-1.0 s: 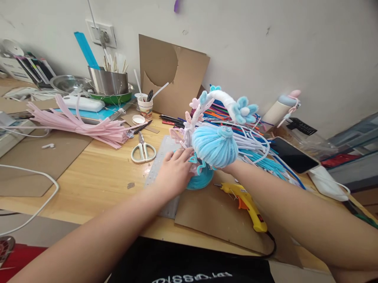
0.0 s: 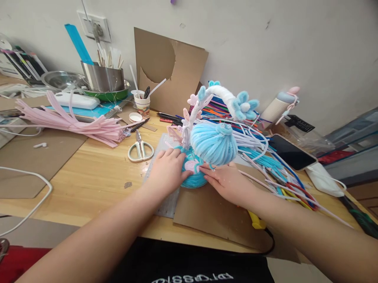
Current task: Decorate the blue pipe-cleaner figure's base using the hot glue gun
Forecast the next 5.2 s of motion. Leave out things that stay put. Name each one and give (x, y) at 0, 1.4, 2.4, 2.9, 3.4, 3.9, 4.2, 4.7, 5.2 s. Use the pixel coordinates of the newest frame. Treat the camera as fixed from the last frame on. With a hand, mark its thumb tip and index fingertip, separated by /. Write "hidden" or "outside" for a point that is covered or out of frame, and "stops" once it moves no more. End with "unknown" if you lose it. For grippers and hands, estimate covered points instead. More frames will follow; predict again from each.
left hand: (191, 170)/(184, 162) (190, 171)/(182, 169) (189, 171)/(181, 169) (189, 171)/(182, 169) (189, 170)/(182, 169) (179, 165)/(179, 168) (176, 165)/(178, 167) (178, 167)/(188, 165) (176, 166)/(183, 164)
right hand: (206, 176)/(202, 177) (201, 168)/(195, 162) unknown

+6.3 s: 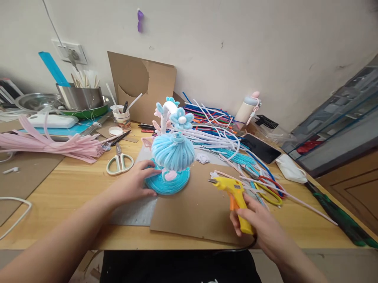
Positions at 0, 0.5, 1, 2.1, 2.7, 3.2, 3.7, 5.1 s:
blue pipe-cleaner lamp figure: (171, 152) (173, 152) (187, 153) (195, 158) stops
yellow hot glue gun: (235, 193) (240, 192) (232, 192) (230, 192) (224, 206) (204, 197) (206, 199) (220, 192)
coiled pale pink pipe cleaner: (170, 175) (172, 175) (179, 175) (185, 182) (184, 181) (182, 180) (184, 180) (185, 182)
brown cardboard work sheet: (202, 204) (202, 204) (200, 212) (207, 219) stops
left hand: (156, 193)/(162, 173) (162, 194)/(164, 173) (177, 197)/(173, 178) (179, 217)/(178, 189) (176, 198)/(178, 194) (173, 196)/(174, 196) (173, 194)/(178, 194) (176, 189)/(182, 179)
right hand: (234, 207)/(230, 203) (232, 193)/(223, 192) (223, 193)/(216, 192) (224, 188)/(218, 182) (216, 210)/(212, 218) (200, 202)/(199, 204) (201, 205)/(201, 206) (212, 192)/(209, 189)

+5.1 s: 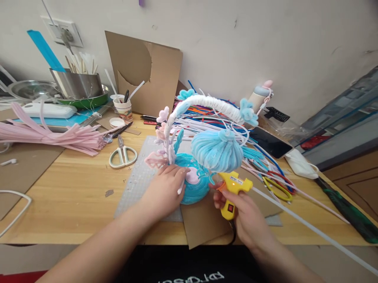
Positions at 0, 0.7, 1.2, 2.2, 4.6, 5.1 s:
yellow hot glue gun: (233, 188) (231, 185) (221, 179) (217, 178) (206, 169) hidden
left hand: (183, 183)/(189, 174) (194, 183)/(191, 180) (193, 185)/(192, 182) (183, 180)/(188, 179) (175, 180)/(182, 183) (176, 180)/(181, 183)
right hand: (222, 187)/(218, 184) (220, 182)/(220, 177) (213, 177)/(216, 174) (210, 177)/(213, 172) (209, 174)/(210, 177) unknown

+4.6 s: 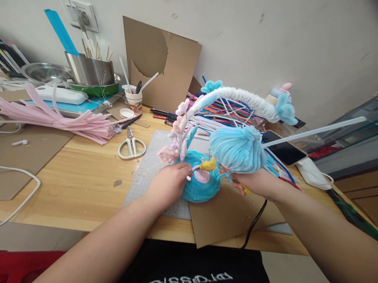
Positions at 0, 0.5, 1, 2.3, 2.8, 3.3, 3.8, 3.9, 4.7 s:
yellow hot glue gun: (217, 167) hidden hidden (218, 171) (216, 171) (216, 171) (223, 177) (233, 184) (228, 193)
left hand: (185, 176)/(191, 180) (185, 176)/(191, 180) (186, 176)/(191, 180) (191, 178)/(193, 182) (184, 178)/(197, 173) (193, 176)/(196, 168) stops

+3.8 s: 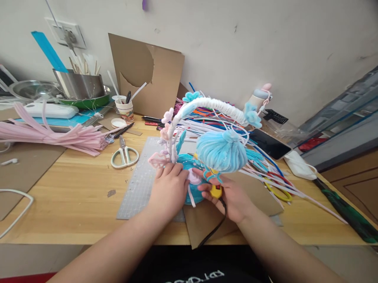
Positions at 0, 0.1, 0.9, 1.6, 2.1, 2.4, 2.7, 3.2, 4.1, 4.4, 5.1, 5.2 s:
yellow hot glue gun: (213, 178) (223, 183) (223, 191) (217, 190) (224, 194) (229, 195) (233, 196) (228, 195) (236, 192) (234, 190) (243, 187) (244, 188)
right hand: (210, 180)/(205, 174) (216, 182)/(213, 176) (214, 197)/(210, 196) (208, 195)/(208, 190) (216, 199)/(213, 196) (221, 201)/(219, 199) (225, 200)/(222, 197) (220, 201)/(217, 198) (227, 196)/(224, 194) (226, 194)/(223, 192) (241, 185)/(239, 198) (241, 186)/(248, 204)

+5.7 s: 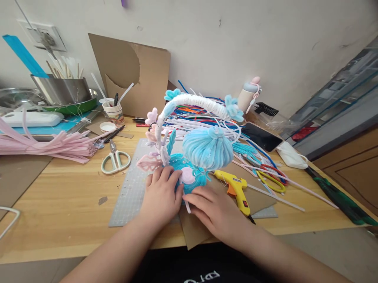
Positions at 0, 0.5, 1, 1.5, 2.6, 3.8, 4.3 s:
left hand: (181, 184)/(182, 174) (179, 180)/(182, 174) (182, 177)/(181, 177) (181, 177)/(181, 181) (186, 188)/(188, 182) (184, 197)/(192, 188) (188, 199)/(194, 184)
right hand: (196, 208)/(184, 202) (201, 194)/(197, 200) (203, 187)/(200, 190) (204, 181)/(200, 184) (201, 181)/(206, 185) unknown

